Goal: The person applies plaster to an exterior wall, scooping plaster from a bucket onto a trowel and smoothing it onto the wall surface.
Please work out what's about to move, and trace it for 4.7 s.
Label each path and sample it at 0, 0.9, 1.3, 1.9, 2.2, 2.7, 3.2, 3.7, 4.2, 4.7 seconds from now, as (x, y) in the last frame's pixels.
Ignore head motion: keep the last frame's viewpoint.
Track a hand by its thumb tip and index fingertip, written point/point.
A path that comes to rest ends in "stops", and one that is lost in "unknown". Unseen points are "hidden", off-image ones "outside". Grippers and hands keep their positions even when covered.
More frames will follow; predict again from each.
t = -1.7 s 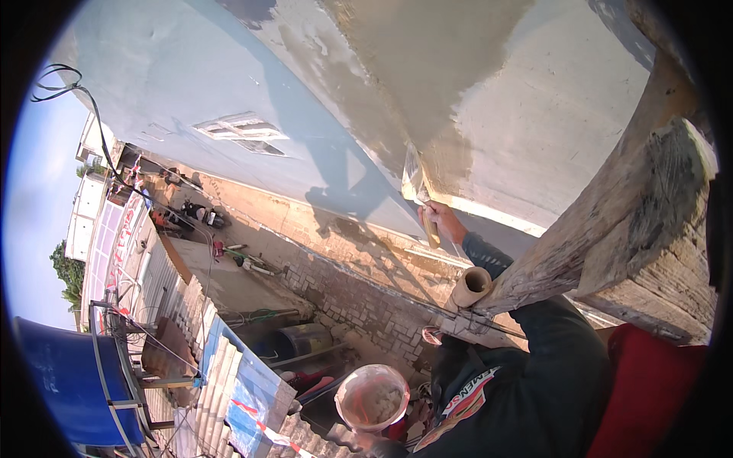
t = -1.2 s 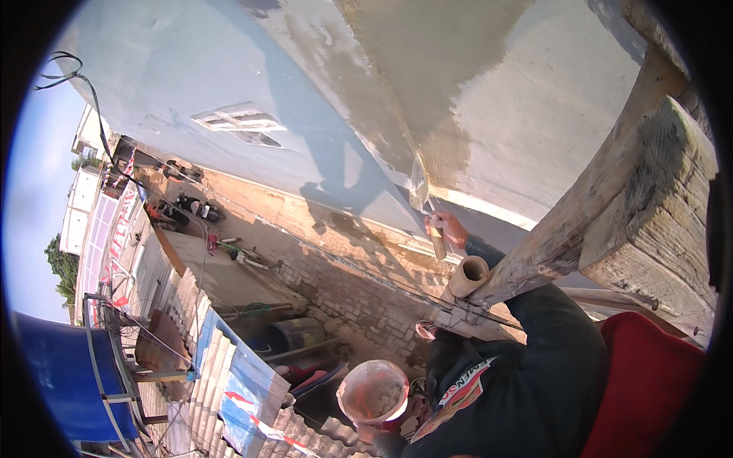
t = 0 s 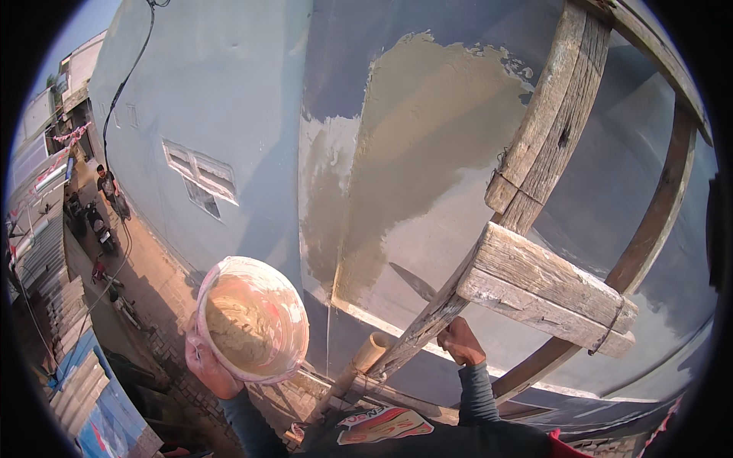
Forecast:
pointed metal trowel with wooden handle: (424, 291) (351, 325) (284, 312) (308, 279) (372, 197) (374, 179) (388, 181) (407, 159) (372, 137) (390, 125)
pink plastic bucket of plaster: (252, 319) (291, 310) (260, 321) (253, 300) (255, 309) (229, 341) (226, 366) (210, 384) hidden hidden
left hand: (189, 335)/(200, 310) (230, 311)/(242, 288) (235, 337)/(244, 323) (182, 314)/(200, 290) (185, 327)/(203, 306) (172, 360)/(185, 338) (173, 382)/(184, 365) (163, 405)/(168, 393) unknown
right hand: (435, 332)/(435, 325) (390, 376)/(392, 357) (305, 341)/(314, 345) (336, 313)/(337, 288) (349, 235)/(352, 228) (370, 201)/(362, 209) (366, 205)/(361, 218) (388, 178)/(381, 193) (360, 155)/(353, 173) (375, 142)/(367, 158)

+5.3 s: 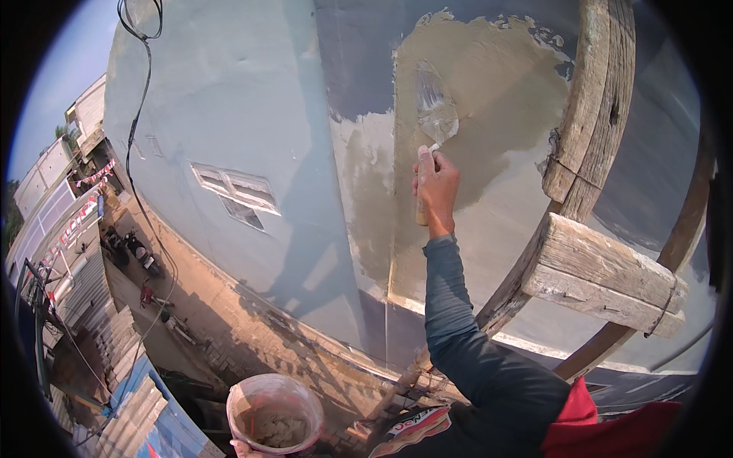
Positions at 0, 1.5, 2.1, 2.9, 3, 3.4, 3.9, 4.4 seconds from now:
pointed metal trowel with wooden handle: (438, 128) (486, 107) (508, 94) (525, 143) (507, 148) (509, 144) (534, 171) (446, 155)
pink plastic bucket of plaster: hidden hidden hidden (293, 387) (290, 392) (281, 398) (277, 404) (281, 393)
right hand: (425, 150)/(421, 171) (471, 126)/(461, 138) (497, 119)/(483, 124) (500, 161)/(489, 163) (494, 171)/(481, 173) (488, 178)/(478, 182) (519, 180)/(504, 177) (437, 177)/(435, 192)

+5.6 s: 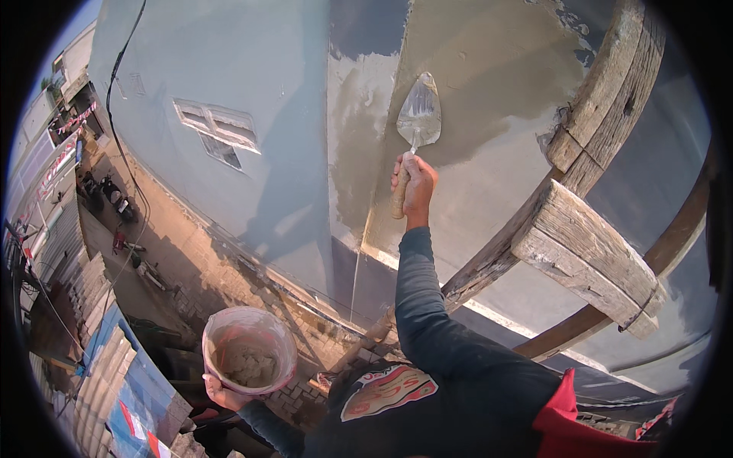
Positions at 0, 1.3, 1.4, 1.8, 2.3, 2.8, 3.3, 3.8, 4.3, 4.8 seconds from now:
pointed metal trowel with wooden handle: (417, 131) (255, 314) (255, 321) (295, 298) (421, 235) (388, 129) (367, 131) (380, 131) (361, 162) (361, 167)
pink plastic bucket of plaster: (249, 350) (262, 317) (260, 317) (256, 309) (277, 311) (243, 351) (242, 384) (247, 368) stops
left hand: (204, 374)/(212, 360) (207, 337)/(215, 314) (205, 337)/(214, 313) (192, 339)/(205, 316) (210, 326)/(230, 307) (188, 379)/(200, 360) (197, 402)/(206, 385) (200, 395)/(211, 379) (200, 392)/(209, 376) (207, 387)/(213, 373)
right hand: (409, 153)/(399, 162) (291, 312)/(282, 305) (293, 314)/(281, 307) (337, 311)/(331, 293) (407, 290)/(404, 281) (374, 150)/(361, 156) (363, 153)/(351, 163) (381, 155)/(367, 167) (373, 180)/(359, 193) (370, 183)/(359, 196)

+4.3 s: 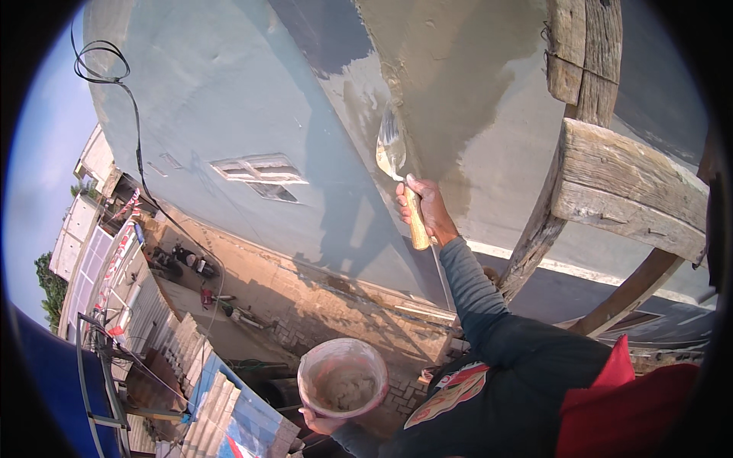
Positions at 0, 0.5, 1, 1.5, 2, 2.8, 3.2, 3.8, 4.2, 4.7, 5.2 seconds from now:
pointed metal trowel with wooden handle: (393, 160) (397, 164) (414, 178) (413, 179) (385, 174) (403, 163) (399, 182) (389, 121) (398, 163) (395, 184) (401, 190)
pink plastic bucket of plaster: (342, 378) (347, 376) (347, 367) (348, 382) (349, 381) (343, 369) (349, 369) (349, 366) (349, 372) (351, 370) (354, 363)
left hand: (299, 409)/(306, 393) (306, 403)/(310, 389) (307, 395)/(312, 381) (307, 410)/(313, 397) (309, 411)/(312, 397) (297, 402)/(307, 385) (301, 398)/(312, 381) (304, 392)/(311, 377) (307, 397)/(313, 383) (309, 396)/(314, 381) (307, 391)/(316, 373)
right hand: (411, 174)/(403, 190) (411, 176)/(404, 192) (404, 207)/(398, 207) (380, 200)/(384, 200) (348, 198)/(360, 198) (416, 179)/(405, 192) (415, 190)/(403, 205) (408, 135)/(398, 155) (413, 174)/(404, 192) (410, 195)/(401, 211) (413, 196)/(404, 214)

